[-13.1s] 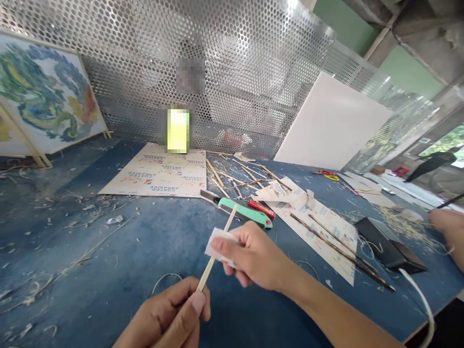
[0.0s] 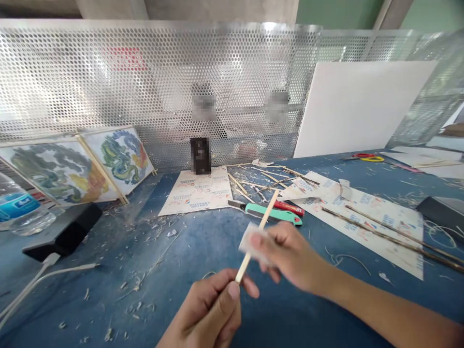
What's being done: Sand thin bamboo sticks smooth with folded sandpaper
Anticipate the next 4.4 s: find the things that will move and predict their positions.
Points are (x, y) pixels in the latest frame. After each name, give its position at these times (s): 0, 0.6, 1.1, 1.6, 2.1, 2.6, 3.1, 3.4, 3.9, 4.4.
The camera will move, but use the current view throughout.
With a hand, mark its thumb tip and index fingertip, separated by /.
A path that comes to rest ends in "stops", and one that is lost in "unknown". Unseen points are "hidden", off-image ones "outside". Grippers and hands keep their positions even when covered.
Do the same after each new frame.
thin pale bamboo stick: hidden hidden (246, 238) (243, 261) (198, 255) (235, 232) (223, 216) (234, 228) (230, 226) (223, 220)
folded white sandpaper: (254, 242) (263, 224) (256, 231) (245, 284) (238, 338) (311, 204) (304, 201) (313, 200) (304, 208) (306, 211)
right hand: (250, 237)/(265, 277) (259, 217)/(275, 260) (251, 225)/(252, 253) (248, 293)/(229, 275) (230, 342)/outside (295, 203)/(277, 203) (281, 201)/(280, 222) (292, 201)/(281, 199) (280, 207)/(277, 220) (277, 214)/(270, 203)

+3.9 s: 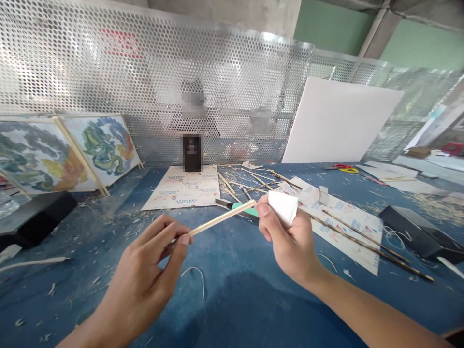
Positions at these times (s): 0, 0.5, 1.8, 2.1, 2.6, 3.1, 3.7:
thin pale bamboo stick: (214, 222) (208, 217) (206, 214) (213, 219) (215, 216) (229, 228) (233, 235)
folded white sandpaper: (283, 208) (284, 210) (279, 214) (271, 206) (282, 205) (261, 219) (240, 247)
left hand: (189, 234)/(191, 246) (187, 233)/(189, 243) (189, 232)/(187, 232) (192, 237)/(193, 237) (196, 244)/(200, 238) (211, 257)/(220, 266) (215, 267)/(222, 291)
right hand: (262, 206)/(259, 218) (259, 212)/(253, 202) (254, 216)/(261, 238) (248, 210)/(246, 203) (256, 205)/(256, 216) (259, 207)/(242, 235) (228, 241)/(236, 283)

